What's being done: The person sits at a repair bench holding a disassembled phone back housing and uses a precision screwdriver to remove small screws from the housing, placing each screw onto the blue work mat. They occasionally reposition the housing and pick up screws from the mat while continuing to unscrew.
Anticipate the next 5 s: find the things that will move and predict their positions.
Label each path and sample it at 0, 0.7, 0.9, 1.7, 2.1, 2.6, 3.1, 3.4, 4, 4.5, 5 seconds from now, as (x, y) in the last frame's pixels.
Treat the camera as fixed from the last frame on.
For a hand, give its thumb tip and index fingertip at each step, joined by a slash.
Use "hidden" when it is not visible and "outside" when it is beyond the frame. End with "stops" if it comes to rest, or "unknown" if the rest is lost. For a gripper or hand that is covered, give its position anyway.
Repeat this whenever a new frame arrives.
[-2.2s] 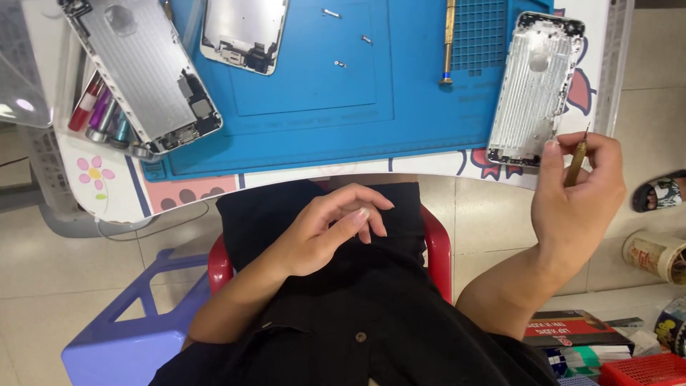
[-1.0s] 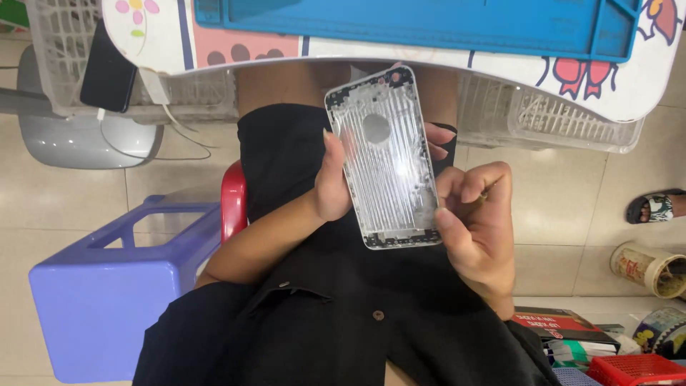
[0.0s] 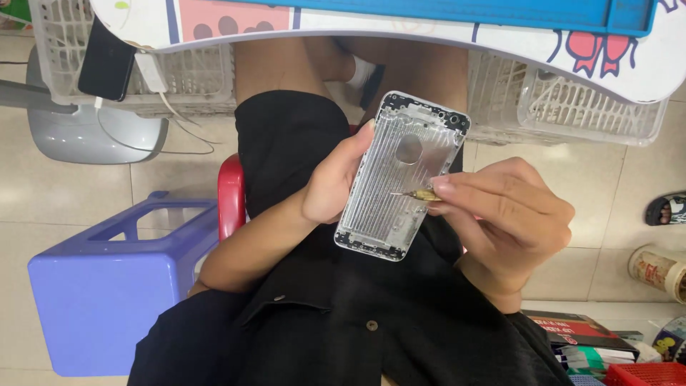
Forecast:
empty silver phone back housing: (403, 176) (415, 174) (416, 174) (419, 171) (413, 166) (411, 162) (410, 156) (407, 155) (403, 150) stops
brass precision screwdriver: (431, 196) (413, 178) (412, 176) (411, 180) (411, 175) (410, 171) (409, 168) (409, 166) (408, 159) (405, 159) (401, 156)
left hand: (368, 124)/(419, 137) (374, 132)/(439, 150) (368, 136)/(416, 154) (370, 132)/(434, 155) (360, 129)/(422, 139) (357, 125)/(416, 138) (355, 122)/(416, 144) (352, 121)/(411, 141) (348, 118)/(413, 124) (352, 119)/(415, 134) (345, 120)/(397, 127)
right hand: (424, 198)/(444, 182) (409, 188)/(418, 172) (411, 181)/(418, 166) (413, 190)/(418, 176) (409, 184)/(416, 160) (407, 176)/(417, 158) (405, 177)/(415, 153) (404, 174)/(416, 148) (403, 167)/(413, 145) (399, 165)/(408, 148) (402, 163)/(407, 156)

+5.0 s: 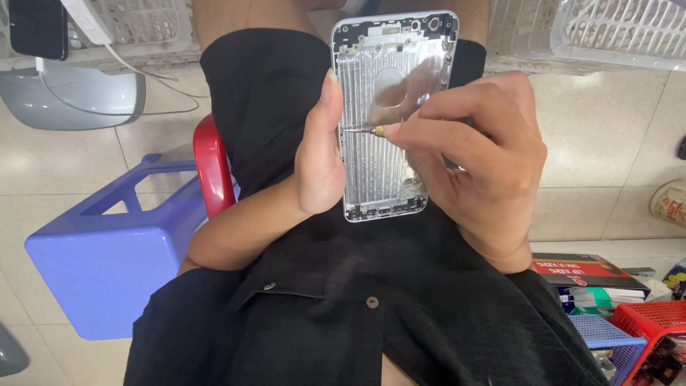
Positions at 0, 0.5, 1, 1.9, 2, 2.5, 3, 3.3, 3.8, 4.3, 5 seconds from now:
empty silver phone back housing: (392, 117) (394, 118) (396, 120) (390, 121) (390, 120) (389, 121) (392, 126) (391, 127) (377, 128) (359, 34) outside
brass precision screwdriver: (389, 131) (401, 132) (391, 132) (387, 135) (395, 136) (389, 134) (400, 139) (392, 139) (429, 147) outside outside
left hand: (322, 84)/(389, 88) (325, 84)/(400, 92) (329, 83)/(397, 87) (323, 86)/(399, 92) (324, 89)/(399, 97) (324, 85)/(391, 91) (328, 87)/(400, 93) (328, 86)/(400, 94) (312, 82)/(404, 71) outside outside
right hand: (393, 138)/(396, 132) (389, 151)/(402, 109) (391, 139)/(398, 131) (395, 142)/(391, 132) (392, 145)/(397, 119) (391, 140)/(400, 127) (389, 153)/(398, 120) (391, 146)/(403, 128) (421, 149)/(443, 127) outside outside

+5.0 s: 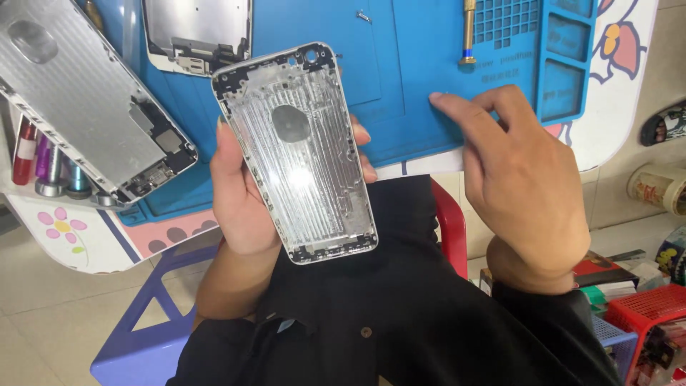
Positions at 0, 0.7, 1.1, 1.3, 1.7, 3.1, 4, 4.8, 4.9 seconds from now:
empty silver phone back housing: (298, 154) (290, 158) (308, 159) (309, 159) (315, 157) (311, 159) (316, 149) stops
brass precision screwdriver: (461, 126) (457, 122) (313, 204) (303, 192) (311, 194) (299, 194) (294, 190) (306, 188) (303, 187)
left hand: (211, 123)/(320, 107) (205, 121)/(312, 103) (223, 121)/(330, 114) (229, 122)/(332, 121) (239, 120)/(334, 113) (230, 125)/(322, 114) (243, 123)/(302, 107) (245, 126)/(311, 111) (238, 126)/(313, 115)
right hand: (472, 137)/(440, 98) (455, 129)/(458, 65) (322, 211)/(317, 190) (312, 200)/(301, 176) (314, 199)/(306, 173) (309, 201)/(295, 175) (297, 195)/(300, 187) (309, 193)/(285, 163) (308, 189)/(280, 164)

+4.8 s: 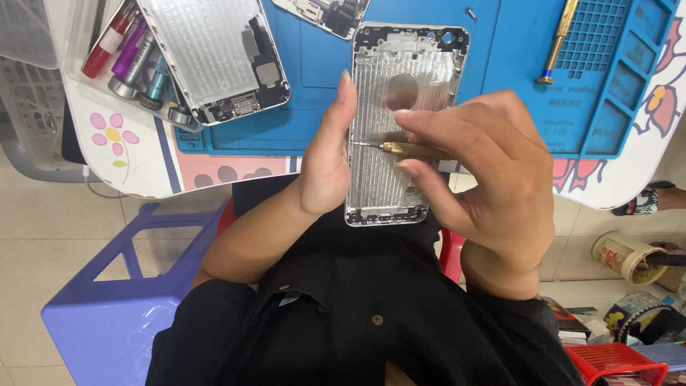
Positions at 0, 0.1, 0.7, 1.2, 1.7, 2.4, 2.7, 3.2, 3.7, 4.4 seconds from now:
empty silver phone back housing: (403, 125) (403, 123) (402, 124) (399, 123) (406, 121) (393, 103) (401, 97) (397, 100) (397, 106) (403, 96)
brass precision screwdriver: (409, 149) (407, 148) (406, 147) (414, 146) (463, 153) (554, 112) (556, 107) (544, 101) (532, 96) (517, 116)
left hand: (338, 82)/(404, 84) (336, 80)/(408, 86) (336, 79)/(408, 85) (333, 77)/(406, 78) (344, 78)/(406, 73) (332, 47)/(425, 46) (342, 40)/(427, 50) (338, 43)/(425, 50) (336, 52)/(425, 62) (336, 42)/(431, 59)
right hand: (399, 158)/(408, 116) (400, 154)/(403, 116) (401, 159)/(402, 116) (409, 160)/(418, 115) (448, 149)/(463, 105) (544, 105)/(559, 84) (546, 101)/(564, 71) (532, 119)/(522, 71) (536, 111)/(537, 61) (480, 127)/(500, 82)

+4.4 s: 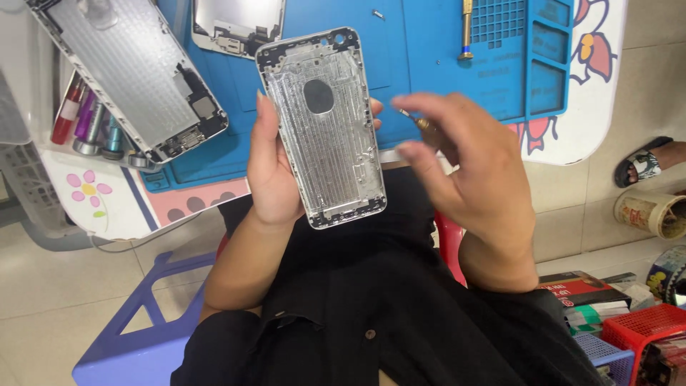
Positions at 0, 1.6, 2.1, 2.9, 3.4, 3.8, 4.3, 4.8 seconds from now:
empty silver phone back housing: (325, 129) (433, 10) outside outside stops
brass precision screwdriver: (426, 128) (496, 150) (471, 165) (448, 171) (403, 218) (405, 199) (400, 182) (415, 195)
left hand: (254, 96)/(346, 91) outside unknown
right hand: (398, 143)/(402, 101) (453, 164)/(464, 156) (436, 176)/(442, 171) (427, 192)/(425, 187) (390, 242)/(396, 240) (399, 242)/(393, 223) (388, 232)/(377, 211) (386, 229)/(379, 218)

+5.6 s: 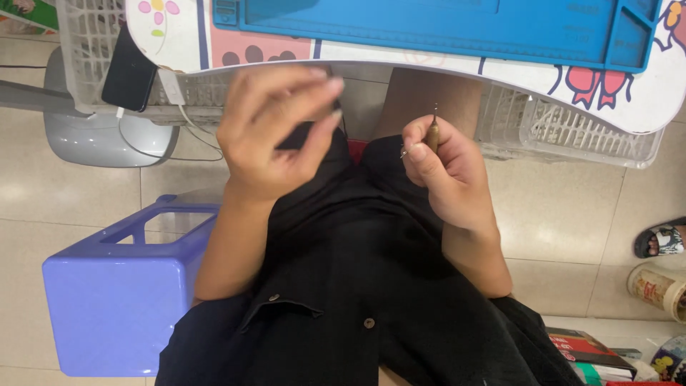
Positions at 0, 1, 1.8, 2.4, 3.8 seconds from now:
brass precision screwdriver: (432, 135) (397, 130) (479, 154) (539, 210) (520, 204)
silver phone housing with black components: hidden outside outside (472, 169) (409, 210)
left hand: (351, 122)/(345, 103) outside (338, 123)/(292, 62) (363, 226)/(345, 120) (409, 128)/(469, 130)
right hand: (414, 148)/(407, 150) (378, 140)/(374, 143) (459, 169)/(451, 169) (542, 212)/(537, 198) (488, 188)/(492, 185)

